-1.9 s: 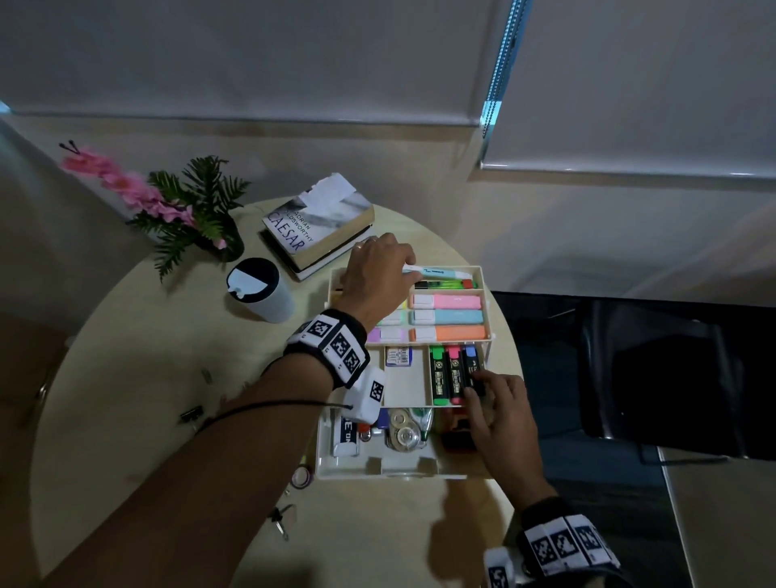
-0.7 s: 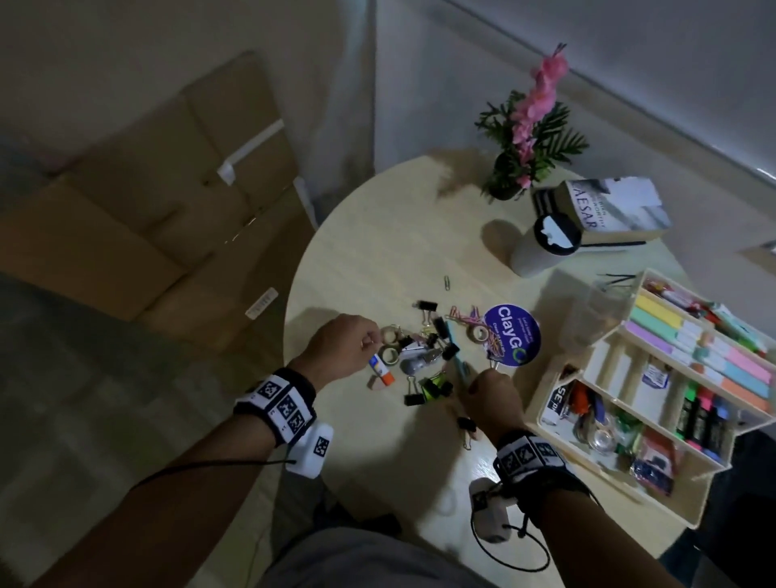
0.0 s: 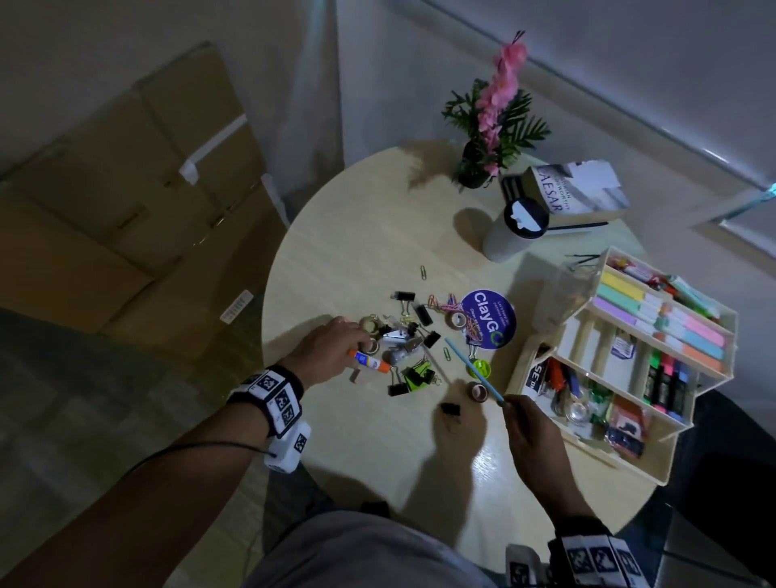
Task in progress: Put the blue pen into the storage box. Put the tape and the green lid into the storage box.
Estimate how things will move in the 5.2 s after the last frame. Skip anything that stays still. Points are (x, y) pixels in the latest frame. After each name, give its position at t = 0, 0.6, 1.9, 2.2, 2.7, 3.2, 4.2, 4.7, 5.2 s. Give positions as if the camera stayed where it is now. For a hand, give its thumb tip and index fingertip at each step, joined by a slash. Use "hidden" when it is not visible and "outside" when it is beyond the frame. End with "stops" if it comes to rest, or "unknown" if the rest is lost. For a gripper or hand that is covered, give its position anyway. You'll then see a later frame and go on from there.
light blue pen: (475, 372) (570, 375) (734, 324) (688, 298) (664, 292) (662, 291) hidden hidden hidden
glue stick with orange cap: (370, 361) (470, 382) (624, 455) (624, 455) (624, 455) (624, 455) hidden hidden hidden
left hand: (351, 364)/(367, 353) (453, 381)/(460, 376) (688, 413)/(693, 410) (623, 291)/(625, 276) (641, 297)/(636, 275) (624, 300)/(618, 277) (391, 379)/(398, 369) (444, 326)/(454, 317) (461, 342)/(462, 340)
right hand: (507, 408)/(501, 409) (608, 417)/(602, 410) outside (753, 330)/(747, 319) (705, 323)/(702, 311) (705, 322)/(703, 312) (474, 341)/(478, 329) (485, 382)/(484, 388) (480, 402)/(467, 398)

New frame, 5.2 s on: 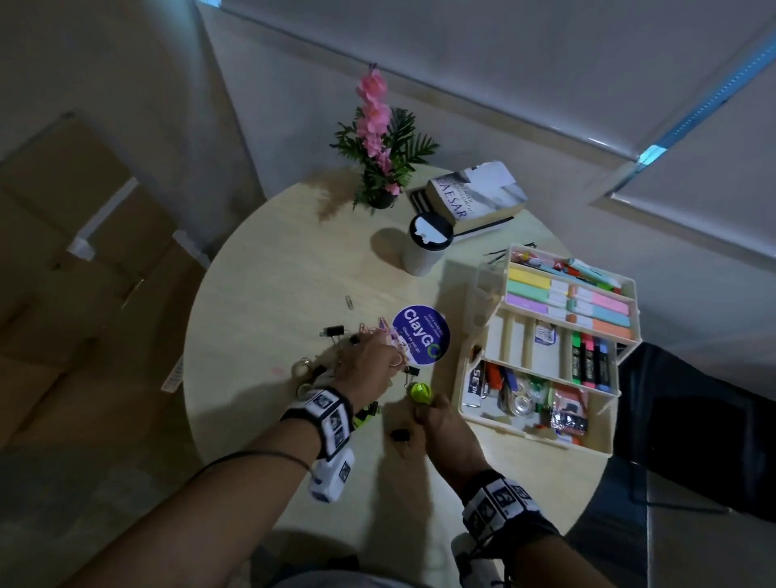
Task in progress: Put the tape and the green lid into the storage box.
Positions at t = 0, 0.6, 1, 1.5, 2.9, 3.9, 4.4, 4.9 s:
small dark pink tape roll: (422, 412) (498, 336) (501, 319) stops
small beige tape roll: (395, 349) (409, 389) (489, 361) (497, 338) (499, 330) stops
small pale tape roll: (304, 390) (304, 390) (304, 390) (304, 390) (303, 393) (508, 356) (502, 349) (511, 349)
small yellowish tape roll: (302, 370) (302, 370) (302, 370) (302, 370) (301, 369) (438, 378) (470, 376) (505, 341)
left hand: (395, 366)/(397, 362) (429, 401)/(428, 393) (491, 371)/(492, 366) (500, 345)/(503, 340) (289, 397)/(300, 372) (437, 392)/(436, 386) (469, 391)/(472, 384) (506, 349)/(507, 341)
right hand: (426, 422)/(414, 420) (504, 345)/(499, 338) (526, 363)/(525, 345) (543, 393)/(542, 375) (316, 409)/(302, 394) (506, 366)/(503, 359) (506, 364)/(500, 353) (514, 370)/(513, 359)

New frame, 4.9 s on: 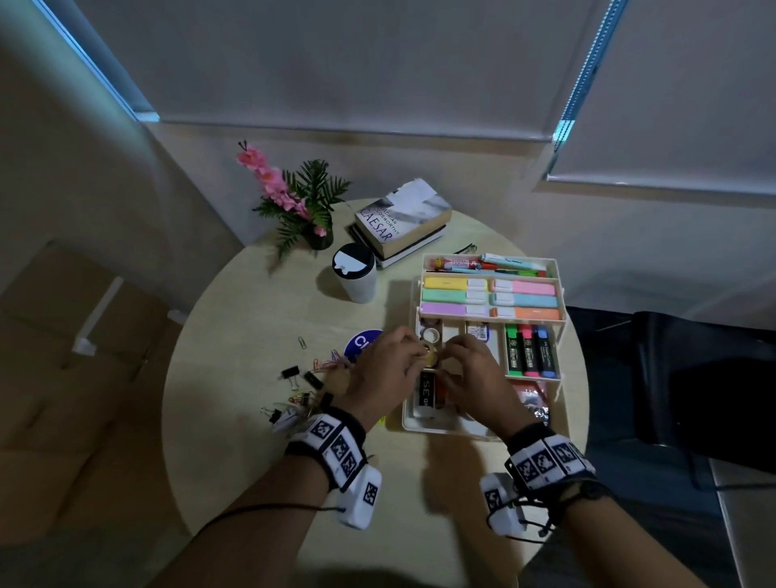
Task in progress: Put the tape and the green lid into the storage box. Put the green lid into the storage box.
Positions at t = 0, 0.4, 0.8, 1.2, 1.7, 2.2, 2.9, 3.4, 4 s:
round green lid: (382, 415) (382, 415) (382, 415) (379, 421) (374, 428) (369, 435) (382, 440) (406, 413) (497, 345)
small silver metal sharpener: (286, 417) (286, 417) (286, 417) (286, 417) (286, 417) (288, 418) (288, 415) (321, 400) (425, 417)
left hand: (423, 358)/(426, 349) (427, 365)/(434, 359) (371, 394)/(377, 372) (267, 447)/(274, 432) (268, 458)/(275, 448) (280, 441)/(286, 406) (278, 431)/(286, 405) (322, 401)/(322, 394) (430, 423)/(428, 423)
right hand: (444, 375)/(440, 365) (463, 397)/(460, 387) (431, 403)/(424, 401) (367, 454)/(358, 413) (377, 435)/(372, 427) (354, 453)/(360, 426) (374, 457)/(372, 431) (400, 429)/(400, 407) (497, 362)/(498, 339)

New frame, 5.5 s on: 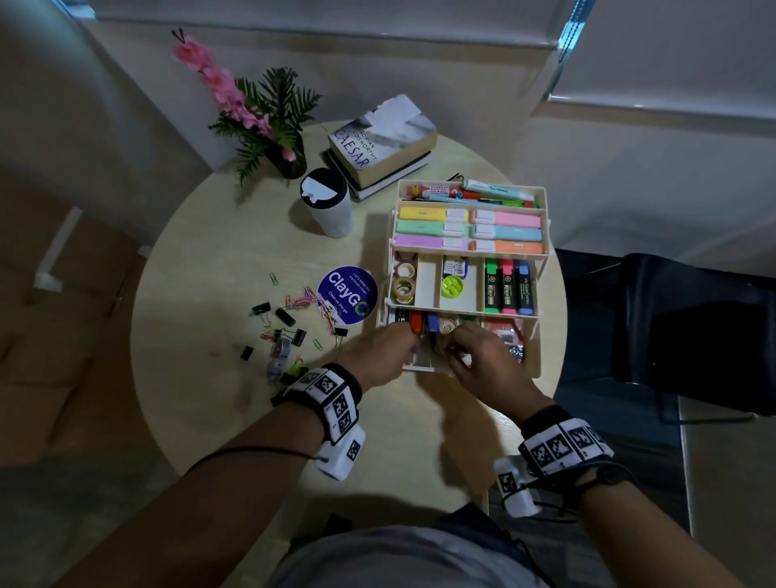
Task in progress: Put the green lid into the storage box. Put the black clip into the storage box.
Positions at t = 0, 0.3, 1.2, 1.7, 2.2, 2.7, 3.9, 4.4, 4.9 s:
black binder clip: (328, 396) (328, 396) (328, 396) (331, 396) (334, 388) (347, 354) hidden hidden hidden
left hand: (398, 359)/(413, 356) (416, 352)/(419, 353) (306, 364)/(316, 355) (235, 425)/(250, 400) (250, 395)/(253, 392) (305, 359)/(310, 348) (451, 303)/(453, 306) (439, 315)/(447, 305) (297, 360)/(298, 354)
right hand: (452, 356)/(443, 354) (436, 361)/(424, 357) (355, 378)/(342, 375) (338, 393)/(336, 371) (345, 395)/(343, 392) (348, 372)/(347, 359) (481, 314)/(475, 304) (471, 316)/(473, 303) (452, 328)/(456, 304)

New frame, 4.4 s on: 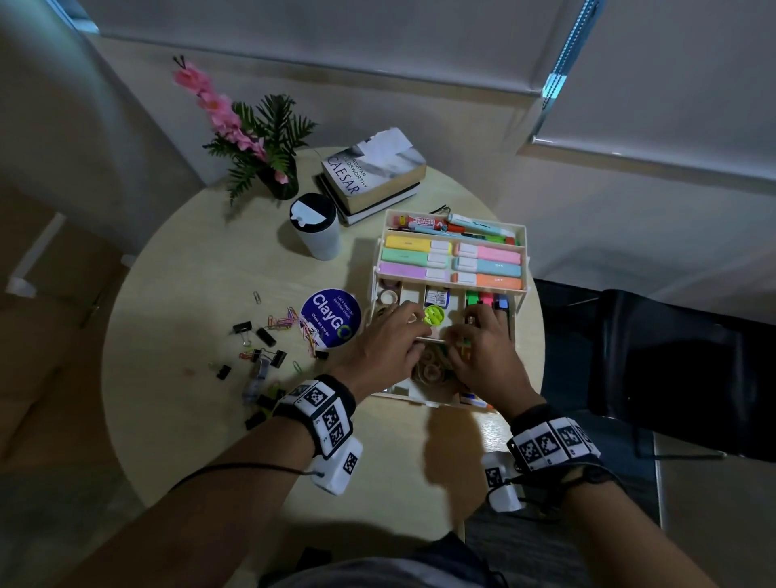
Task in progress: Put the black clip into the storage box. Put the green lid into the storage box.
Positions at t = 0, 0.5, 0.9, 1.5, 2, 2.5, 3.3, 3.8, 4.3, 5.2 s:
small clear plastic bottle: (257, 379) (257, 376) (258, 373) (288, 354) (431, 319) (459, 316) (455, 308) stops
black binder clip: (306, 405) (306, 405) (306, 405) (306, 405) (306, 405) (306, 405) (306, 405) (306, 405) (293, 423) hidden
black binder clip: (255, 421) (255, 421) (255, 421) (255, 421) (255, 421) (255, 421) (255, 421) (255, 421) (268, 435) (286, 434)
black binder clip: hidden hidden hidden hidden hidden hidden hidden (250, 408) (250, 408) (239, 395)
left hand: (419, 344)/(428, 334) (274, 383)/(276, 377) (256, 388)/(244, 395) (278, 373)/(283, 367) (413, 351)/(427, 328) (428, 355)/(429, 333) (343, 385)/(348, 369) (221, 421)/(232, 408) (246, 436)/(258, 430) (253, 400)/(254, 388)
right hand: (451, 346)/(453, 334) (431, 357)/(437, 334) (304, 408)/(295, 406) (268, 375)/(287, 359) (427, 339)/(423, 337) (459, 320)/(455, 329) (431, 338)/(432, 328) (310, 413)/(308, 400) (288, 436)/(286, 421) (248, 422)/(278, 392)

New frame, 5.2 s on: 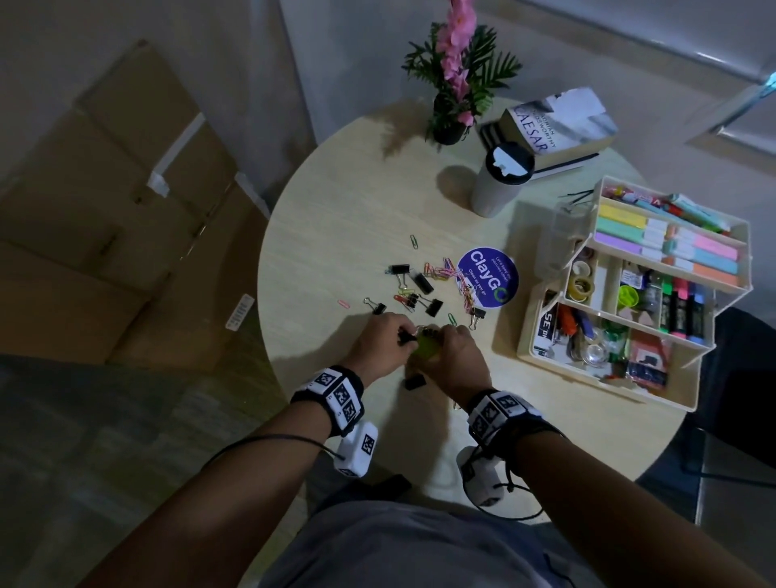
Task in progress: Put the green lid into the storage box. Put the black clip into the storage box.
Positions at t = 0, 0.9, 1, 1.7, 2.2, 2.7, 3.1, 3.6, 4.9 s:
flat lime green piece: (427, 344) (566, 353) (615, 358) (651, 348) (652, 348) (656, 343) stops
black binder clip: (406, 336) (447, 356) (452, 357) (448, 357) (448, 357) (448, 357) (448, 357) (448, 357) hidden
black binder clip: (478, 313) (478, 313) (478, 313) (478, 313) (478, 313) (478, 313) (478, 313) (478, 330) hidden
left hand: (415, 344)/(415, 332) (454, 366)/(453, 353) (458, 368)/(457, 355) (557, 374)/(557, 361) (533, 391)/(543, 382) (513, 381)/(523, 374) (387, 365)/(395, 348) (379, 371)/(389, 353) (388, 280)/(385, 288)
right hand: (411, 364)/(436, 341) (554, 371)/(582, 361) (597, 367)/(629, 370) (649, 355)/(652, 366) (649, 361)/(647, 375) (656, 355)/(662, 368) (519, 347)/(514, 342) (484, 334)/(474, 330) (432, 321)/(428, 323)

